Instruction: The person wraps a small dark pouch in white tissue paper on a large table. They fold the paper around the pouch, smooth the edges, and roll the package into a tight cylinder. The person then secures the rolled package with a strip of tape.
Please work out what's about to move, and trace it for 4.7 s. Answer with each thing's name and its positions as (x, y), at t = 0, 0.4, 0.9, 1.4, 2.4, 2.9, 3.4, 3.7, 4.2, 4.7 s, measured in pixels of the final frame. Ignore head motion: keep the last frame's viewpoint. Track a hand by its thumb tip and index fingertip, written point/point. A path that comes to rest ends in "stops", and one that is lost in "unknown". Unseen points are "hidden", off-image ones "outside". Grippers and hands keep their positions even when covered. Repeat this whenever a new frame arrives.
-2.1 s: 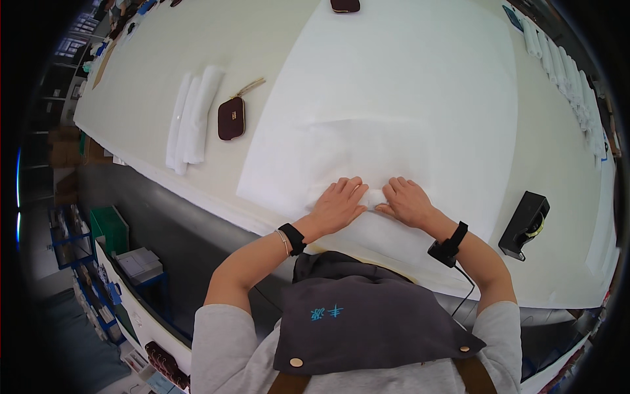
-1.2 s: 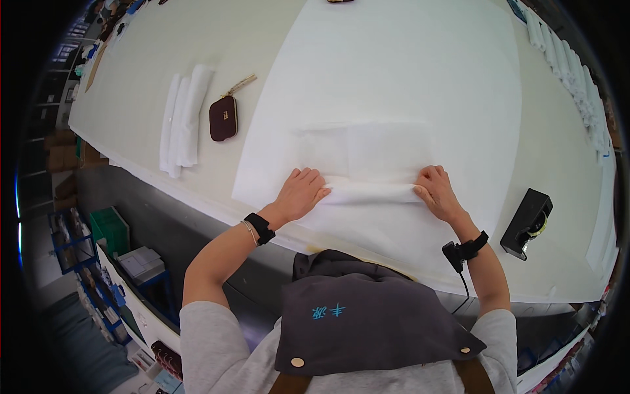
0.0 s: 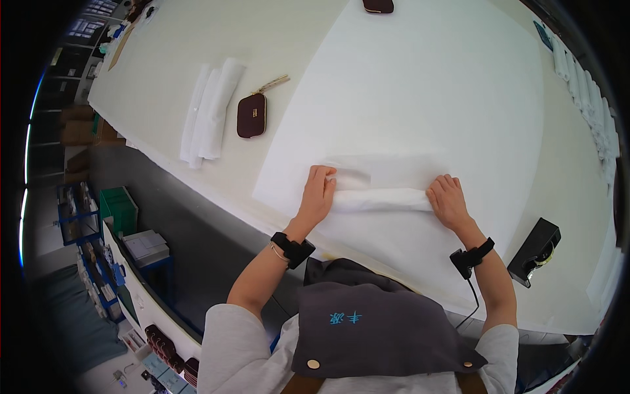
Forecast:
white tissue paper: (381, 192) (380, 192) (390, 193) (391, 184) (397, 204) (387, 243) (407, 253) (407, 256) (390, 257) (400, 242)
left hand: (334, 181)/(334, 171) (324, 153)/(322, 155) (354, 208)/(352, 193) (363, 206)/(357, 188) (349, 209)/(361, 191) (384, 263)/(387, 237) (386, 280)/(392, 267) (388, 282)/(396, 272) (399, 268)/(404, 258) (385, 259)/(392, 239)
right hand: (428, 191)/(433, 193) (429, 192)/(434, 194) (429, 188)/(435, 190) (425, 161)/(434, 164) (440, 220)/(435, 205) (452, 247)/(444, 234) (467, 244)/(464, 218) (472, 240)/(472, 232) (433, 253)/(430, 251) (424, 252)/(422, 234)

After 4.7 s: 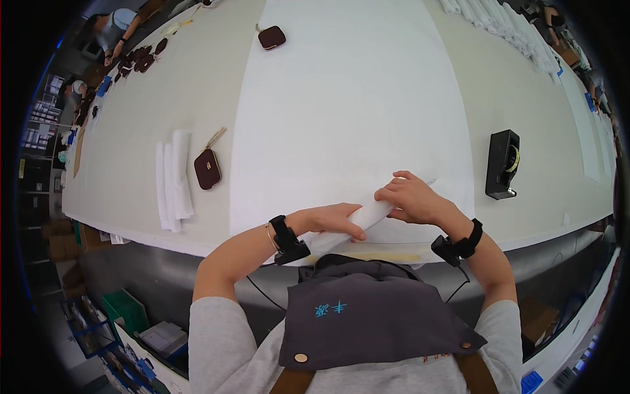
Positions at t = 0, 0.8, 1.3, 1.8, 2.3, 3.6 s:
white tissue paper: (366, 217) (337, 188) (345, 188) (357, 195) (356, 197) (337, 200)
left hand: (360, 236)/(361, 220) (345, 196)/(345, 176) (355, 198)/(356, 183) (356, 202)/(359, 183) (356, 195)/(357, 178) (303, 181)/(303, 171)
right hand: (392, 214)/(381, 199) (363, 197)/(362, 187) (371, 190)/(374, 181) (374, 191)/(388, 196) (375, 195)/(384, 194) (371, 227)/(373, 210)

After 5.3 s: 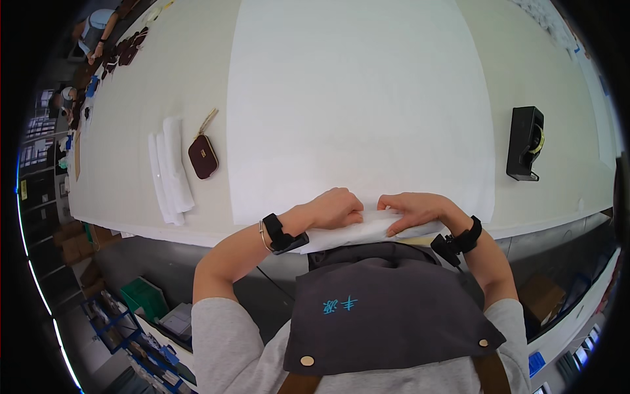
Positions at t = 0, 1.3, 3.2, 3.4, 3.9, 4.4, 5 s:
white tissue paper: (366, 228) (366, 233) (415, 156) (418, 146) (410, 162) (382, 161) (393, 156)
strip of clear tape: hidden hidden hidden hidden hidden (538, 155) (520, 171)
left hand: (359, 218)/(352, 219) (353, 253)/(356, 240) (393, 206)/(391, 183) (386, 214)/(383, 187) (417, 191)/(407, 177) (393, 186)/(388, 175) (401, 183)/(395, 172)
right hand: (388, 236)/(382, 215) (419, 226)/(388, 231) (442, 110)/(437, 103) (439, 108)/(437, 99) (437, 101)/(434, 93) (537, 157)/(538, 155) (519, 176)/(518, 179)

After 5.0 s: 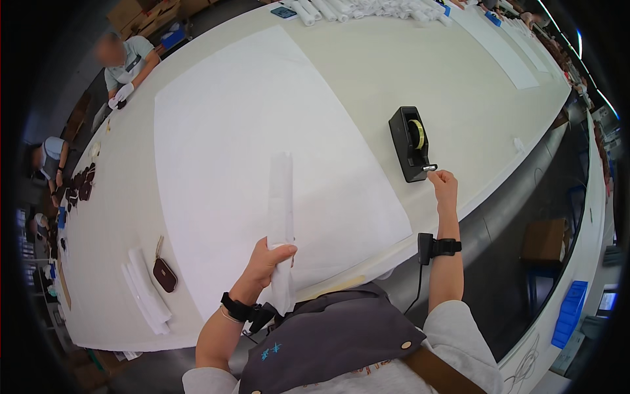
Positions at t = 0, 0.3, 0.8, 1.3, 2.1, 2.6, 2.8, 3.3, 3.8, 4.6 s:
white tissue paper: (282, 230) (286, 226) (298, 223) (300, 221) (298, 226) (292, 226) (298, 224) (315, 209) (322, 194) (311, 185)
strip of clear tape: (427, 168) (425, 185) (301, 230) (302, 227) (302, 229) (296, 226) (303, 223) hidden hidden hidden
left hand: (294, 248)/(292, 241) (301, 244)/(298, 238) (312, 238)/(310, 226) (314, 239)/(312, 227) (313, 240)/(317, 233) (301, 248)/(315, 231) (300, 247)/(319, 232) (328, 268)/(333, 250) (329, 268)/(335, 249) (321, 251)/(325, 239)
right hand: (428, 173)/(430, 177) (419, 187)/(422, 189) (304, 227)/(315, 227) (304, 223)/(319, 225) (306, 224)/(321, 233) (314, 217)/(315, 215) (307, 223)/(298, 208) (313, 209)/(307, 190) (317, 196)/(311, 180) (307, 187)/(302, 178)

